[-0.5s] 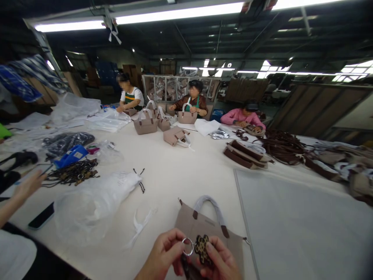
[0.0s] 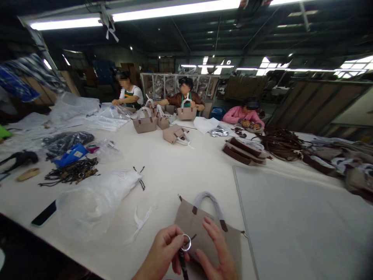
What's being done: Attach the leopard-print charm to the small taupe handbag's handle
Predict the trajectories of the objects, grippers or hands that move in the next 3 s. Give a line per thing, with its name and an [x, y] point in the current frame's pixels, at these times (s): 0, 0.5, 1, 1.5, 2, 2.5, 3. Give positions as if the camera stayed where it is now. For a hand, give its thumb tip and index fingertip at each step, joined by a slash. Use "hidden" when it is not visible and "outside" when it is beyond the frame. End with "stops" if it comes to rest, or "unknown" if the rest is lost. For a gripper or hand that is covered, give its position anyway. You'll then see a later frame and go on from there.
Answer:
leopard-print charm with ring and cord: [184, 255] [188, 257] [195, 261] [195, 254] [197, 255] [192, 248] [197, 251]
left hand: [188, 234]/[186, 245] [192, 241]/[189, 251] [191, 254]/[191, 265] [193, 243]/[190, 254] [196, 262]/[199, 263] [191, 237]/[185, 244] [193, 241]/[187, 248]
right hand: [202, 247]/[202, 230] [196, 252]/[189, 244] [196, 257]/[193, 256] [197, 253]/[193, 256] [195, 249]/[196, 260] [199, 248]/[197, 234] [198, 253]/[196, 244]

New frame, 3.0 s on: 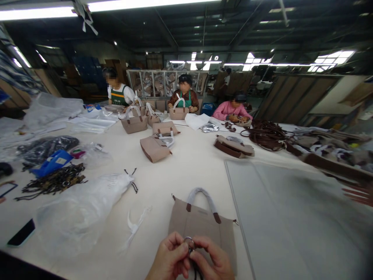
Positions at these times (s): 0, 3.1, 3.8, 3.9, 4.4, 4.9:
leopard-print charm with ring and cord: [191, 253] [209, 237] [204, 241] [204, 239] [206, 238] [209, 240]
small taupe handbag with wrapped handles: [203, 233] [200, 225] [195, 231] [194, 230] [195, 232] [194, 238]
left hand: [186, 243]/[181, 250] [217, 205]/[214, 207] [210, 209]/[207, 211] [209, 208]/[206, 210] [211, 207]/[206, 210] [210, 213]/[207, 212]
right hand: [193, 254]/[189, 246] [213, 235]/[210, 233] [206, 232]/[204, 235] [208, 229]/[206, 232] [212, 229]/[211, 231] [214, 226]/[214, 233]

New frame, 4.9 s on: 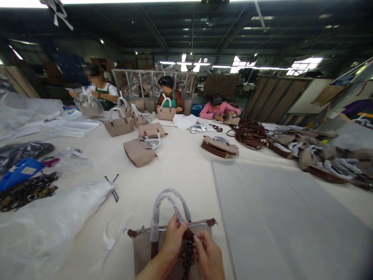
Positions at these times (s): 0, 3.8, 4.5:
leopard-print charm with ring and cord: [188, 253] [184, 211] [182, 235]
small taupe handbag with wrapped handles: [172, 251] [174, 219] [171, 236]
left hand: [190, 222]/[187, 221] [183, 202]/[183, 210] [183, 225]/[189, 224]
right hand: [194, 236]/[195, 243] [196, 208]/[194, 213] [190, 222]/[190, 233]

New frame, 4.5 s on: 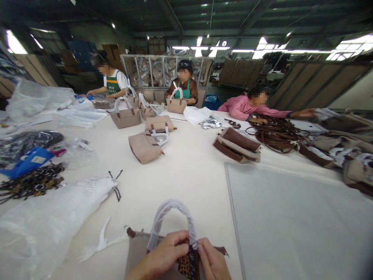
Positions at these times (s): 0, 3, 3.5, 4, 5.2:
leopard-print charm with ring and cord: [186, 263] outside outside outside outside
small taupe handbag with wrapped handles: [172, 262] outside outside outside outside
left hand: [188, 253]/[195, 251] outside outside outside outside
right hand: [197, 246]/[195, 257] outside unknown

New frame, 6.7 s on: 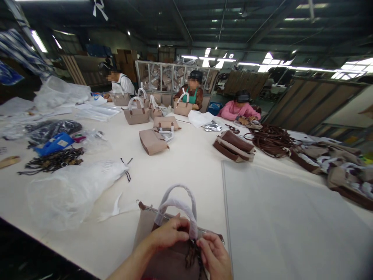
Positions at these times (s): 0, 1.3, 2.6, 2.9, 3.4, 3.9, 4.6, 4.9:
leopard-print charm with ring and cord: [192, 254] [187, 255] [189, 255] [189, 253] [190, 251] [185, 237] [186, 236] [185, 244]
small taupe handbag with wrapped handles: [174, 250] [171, 247] [169, 248] [169, 248] [170, 249] [171, 244] stops
left hand: [188, 241]/[194, 242] [191, 236]/[194, 241] [190, 230]/[194, 236] [187, 227]/[191, 234] [179, 228]/[181, 238] [175, 221]/[176, 230] [180, 211]/[177, 219] [186, 230]/[183, 216]
right hand: [202, 239]/[201, 238] [194, 231]/[191, 237] [193, 232]/[195, 240] [194, 224]/[196, 235] [195, 239]/[188, 236] [205, 236]/[204, 237] [191, 220]/[190, 223] [192, 232]/[192, 232]

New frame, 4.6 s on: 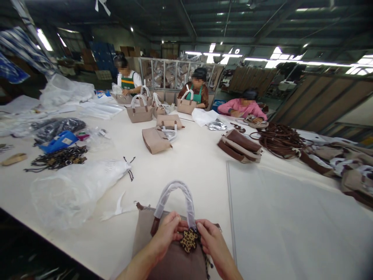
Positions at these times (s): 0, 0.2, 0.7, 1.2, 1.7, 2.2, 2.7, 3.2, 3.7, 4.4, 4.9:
leopard-print charm with ring and cord: [189, 240] [189, 249] [188, 255] [186, 268] [193, 266] [198, 277] outside outside [189, 268] [202, 279] [195, 263]
small taupe handbag with wrapped handles: [173, 248] [172, 250] [177, 255] [175, 258] [173, 253] [166, 255] [166, 254] [167, 254] [166, 254] [167, 249] [170, 249]
left hand: [183, 215]/[180, 222] [189, 234]/[186, 219] [190, 246]/[196, 248] [192, 256]/[189, 256] [191, 270]/[187, 261] [182, 264]/[188, 264] [186, 263]/[188, 267] [192, 270]/[186, 267] [186, 265]/[184, 263] [194, 261]/[190, 270] [189, 236]/[189, 245]
right hand: [194, 223]/[193, 226] [195, 236]/[196, 236] [201, 252]/[200, 251] [198, 266]/[197, 266] [195, 267]/[196, 267] [195, 256]/[192, 267] [201, 266]/[191, 269] [193, 270]/[194, 272] [196, 272]/[192, 272] [201, 267]/[197, 273] [210, 236]/[207, 243]

